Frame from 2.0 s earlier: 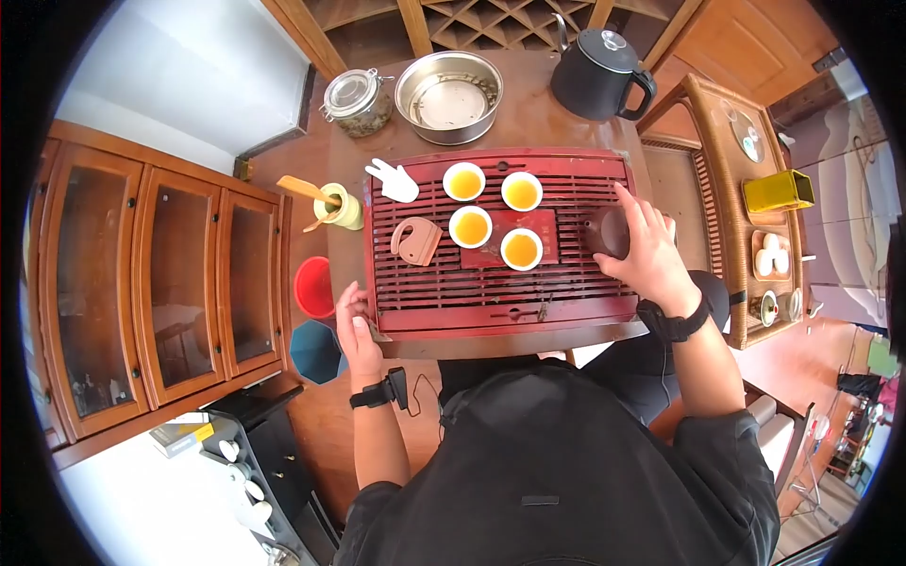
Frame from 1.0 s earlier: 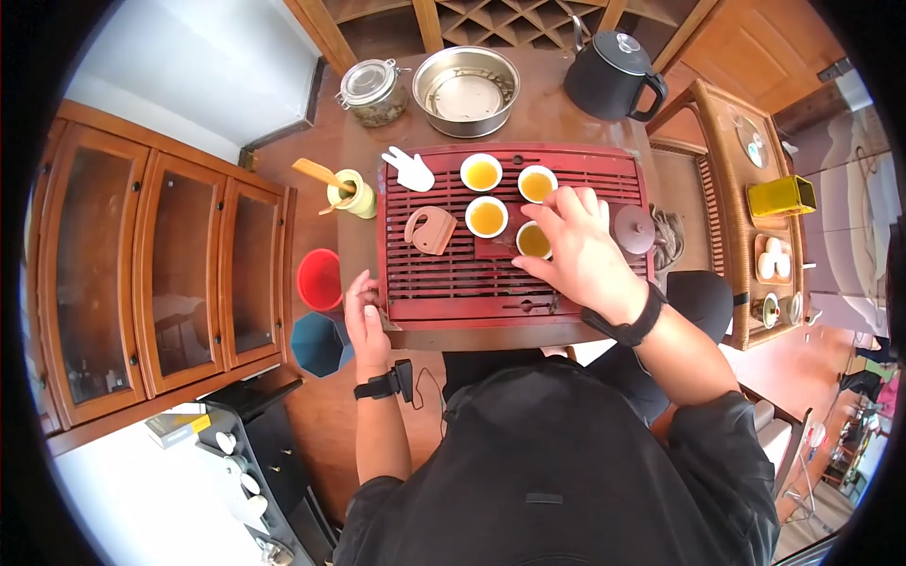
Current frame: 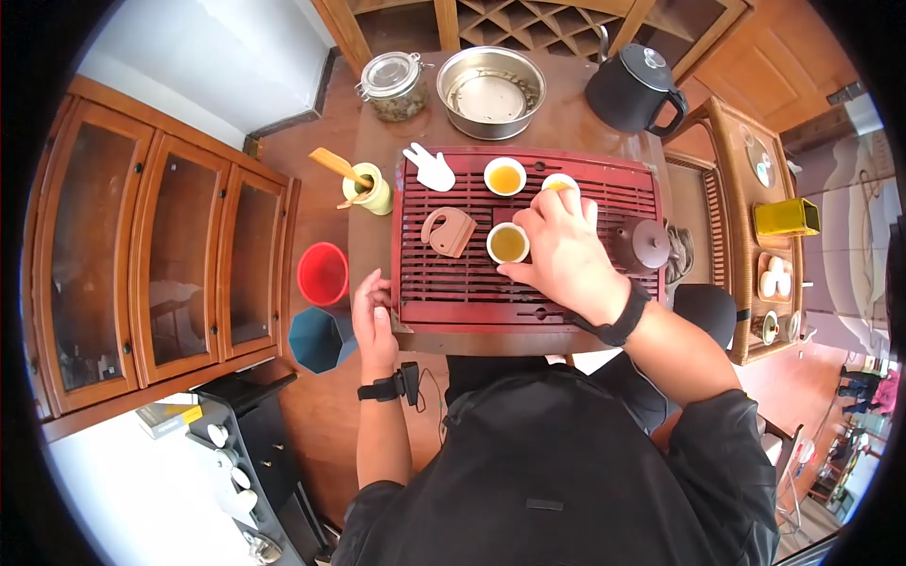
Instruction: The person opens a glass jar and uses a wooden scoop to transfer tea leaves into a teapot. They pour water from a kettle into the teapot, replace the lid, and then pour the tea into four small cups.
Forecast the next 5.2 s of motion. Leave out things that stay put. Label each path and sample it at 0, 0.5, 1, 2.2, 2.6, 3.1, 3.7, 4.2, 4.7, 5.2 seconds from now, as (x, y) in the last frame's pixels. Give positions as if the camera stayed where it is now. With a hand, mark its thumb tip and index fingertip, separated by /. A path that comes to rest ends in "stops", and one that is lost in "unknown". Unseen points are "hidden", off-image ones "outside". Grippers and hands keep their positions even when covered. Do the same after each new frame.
black gooseneck kettle: (628, 89) (628, 89) (628, 89) (628, 89) (628, 89) (628, 89) (632, 88) (659, 98) (649, 162) (648, 162)
small white teacup: (505, 177) (504, 176) (512, 188) (514, 196) stops
small white teacup: (559, 185) hidden hidden (560, 193) (565, 203) stops
right hand: (514, 265)/(527, 229) (517, 201)/(512, 152) (521, 215)/(517, 176) (569, 220)/(553, 176) (576, 224)/(553, 180) (674, 103)/(687, 95) (672, 94)/(668, 86) (723, 116)/(712, 96) (712, 173)/(698, 148) (714, 175)/(699, 148)

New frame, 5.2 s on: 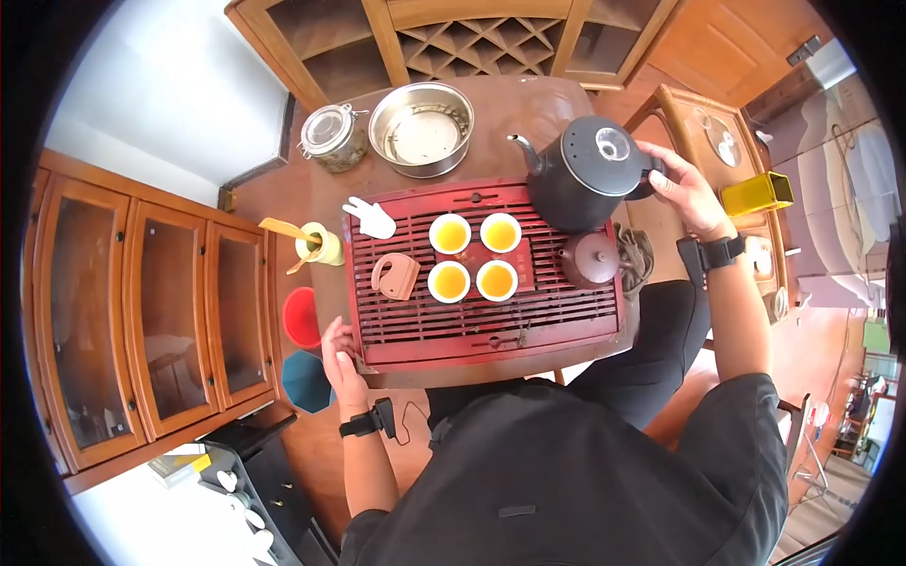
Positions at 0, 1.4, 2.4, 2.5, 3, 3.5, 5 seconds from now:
brown clay teapot: (590, 260) (559, 303) stops
black gooseneck kettle: (582, 174) (584, 173) (588, 186) (587, 194) (587, 205) (587, 205) (594, 202)
left hand: (338, 349)/(339, 319) (336, 351)/(337, 319) (336, 351)/(338, 319) (336, 350)/(338, 319) (337, 350)/(337, 318) (338, 348)/(338, 317) (466, 307)/(442, 256)
right hand: (653, 175)/(637, 148) (594, 313)/(588, 283) (654, 175)/(638, 174) (654, 182)/(639, 181) (653, 198)/(639, 197) (652, 198)/(640, 193) (674, 195)/(643, 178)

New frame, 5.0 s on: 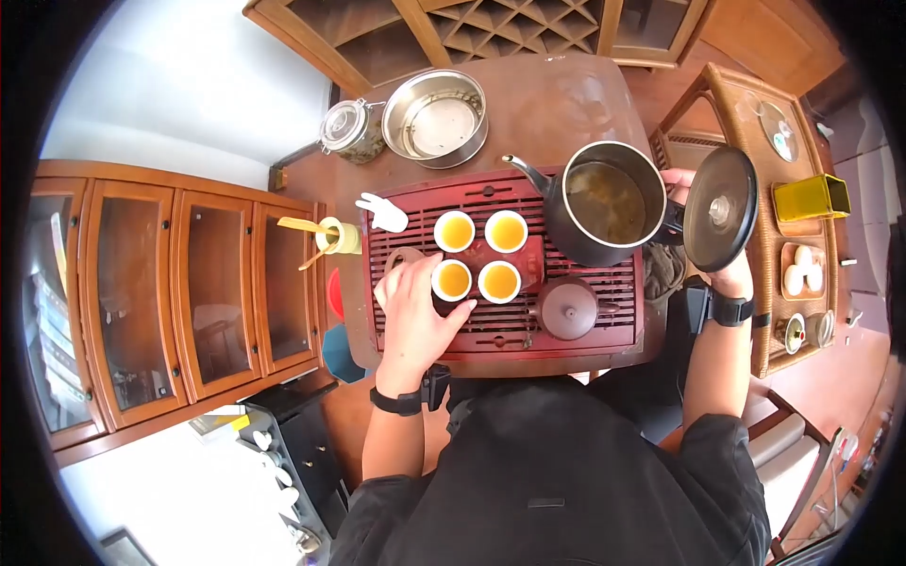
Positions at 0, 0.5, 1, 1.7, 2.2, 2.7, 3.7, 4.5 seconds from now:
small white teacup: (452, 280) (432, 285) (476, 253) (579, 165) (604, 155) (446, 250) (448, 280) (456, 284)
left hand: (467, 307)/(439, 257) (452, 304)/(427, 266) (493, 284)/(469, 217) (577, 191)/(595, 130) (578, 182)/(638, 152) (464, 277)/(429, 219) (461, 300)/(433, 258) (466, 246)/(444, 219)
right hand: (698, 200)/(668, 176) (695, 200)/(668, 176) (690, 209)/(668, 184) (684, 214)/(667, 198) (689, 215)/(669, 198) (690, 212)/(668, 192) (685, 220)/(674, 189) (685, 220)/(669, 192)

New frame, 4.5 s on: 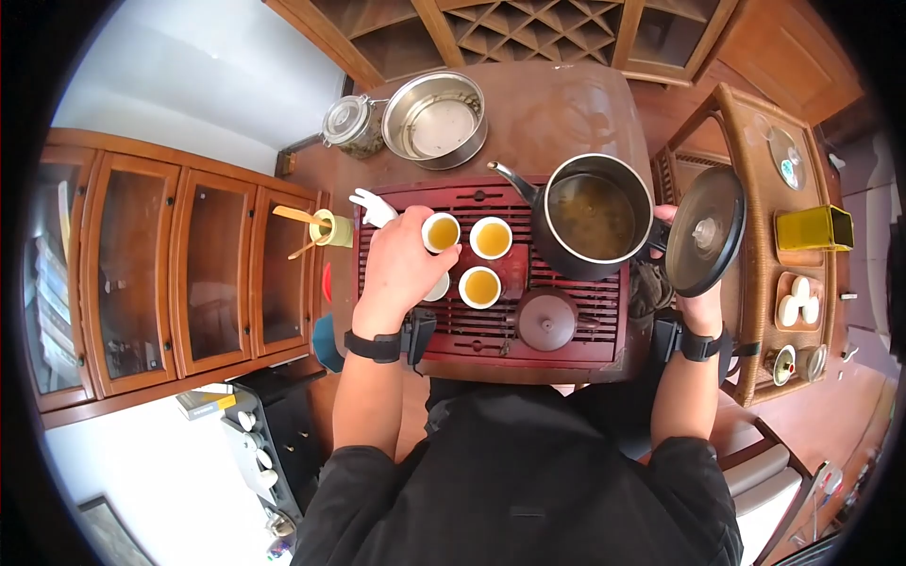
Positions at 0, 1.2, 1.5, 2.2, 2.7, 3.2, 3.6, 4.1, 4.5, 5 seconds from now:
black gooseneck kettle: (592, 216) (618, 227) (609, 222) (592, 217) (592, 216) (593, 217) (593, 216) (594, 217) (604, 221) (618, 225)
small white teacup: (442, 232) hidden hidden (426, 233) (440, 227) (445, 227) (451, 227) (460, 227) stops
small white teacup: (491, 238) (491, 238) (491, 238) (491, 238) (491, 238) (491, 239) (487, 234) (502, 201) (487, 200) (470, 199)
left hand: (450, 249)/(431, 220) (593, 179)/(605, 174) (585, 175)/(613, 157) (435, 252)/(422, 219) (448, 249)/(434, 215) (468, 251)/(503, 216) (482, 255)/(493, 215) (496, 236)/(509, 165) (565, 192)/(603, 158) (590, 190)/(625, 171)

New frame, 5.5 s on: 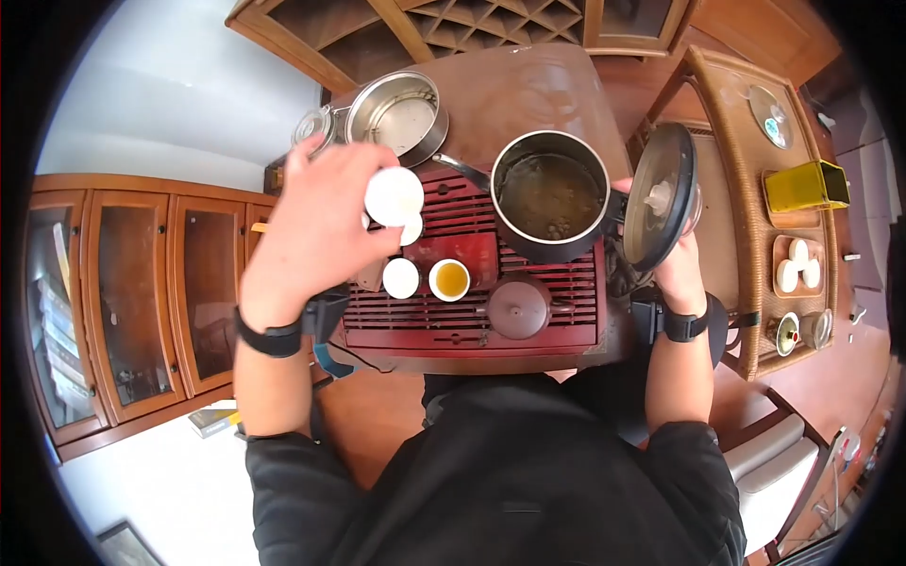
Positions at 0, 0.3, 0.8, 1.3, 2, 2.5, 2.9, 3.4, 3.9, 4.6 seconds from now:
black gooseneck kettle: (551, 195) (550, 195) (549, 195) (550, 194) (550, 195) (550, 195) (557, 196) (586, 209) (551, 198) (551, 198)
small white teacup: (394, 197) (436, 224) (453, 225) stops
small white teacup: (449, 280) (449, 280) (449, 280) (449, 280) (448, 283) (416, 256) (497, 186) (486, 177) (475, 166) (453, 286)
left hand: (387, 224)/(391, 169) (433, 250)/(433, 206) (441, 248)/(454, 207) (410, 256)/(427, 224) (448, 306)/(446, 264) (411, 288)/(414, 225) (461, 218)/(497, 152) (548, 187)/(566, 172) (456, 200)/(490, 133) (449, 309)/(449, 268)

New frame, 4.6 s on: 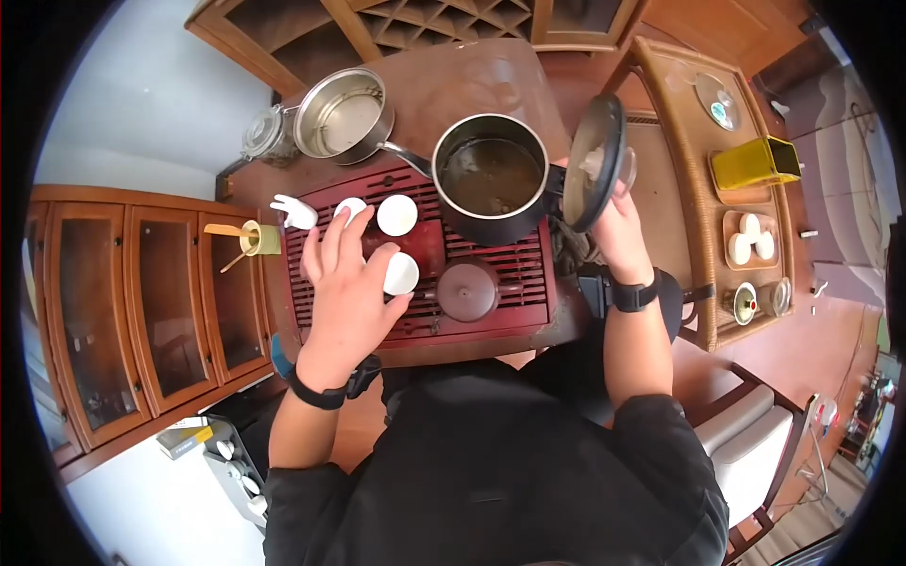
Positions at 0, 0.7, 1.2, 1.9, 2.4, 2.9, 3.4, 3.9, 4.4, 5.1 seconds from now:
black gooseneck kettle: (491, 178) (491, 177) (492, 178) (499, 175) (496, 181) (497, 182) (491, 180) (512, 182) (488, 184) (510, 112)
left hand: (398, 295)/(395, 253) (399, 290)/(389, 246) (330, 299)/(301, 274) (276, 324)/(267, 308) (289, 327)/(273, 307) stops
right hand: (575, 179)/(557, 166) (566, 193)/(557, 162) (575, 187)/(562, 164) (595, 159)/(575, 181) (594, 165)/(574, 189) (589, 167)/(573, 193) (581, 170)/(563, 188) (604, 188)/(591, 170) (583, 178)/(560, 179) (621, 97)/(595, 123)

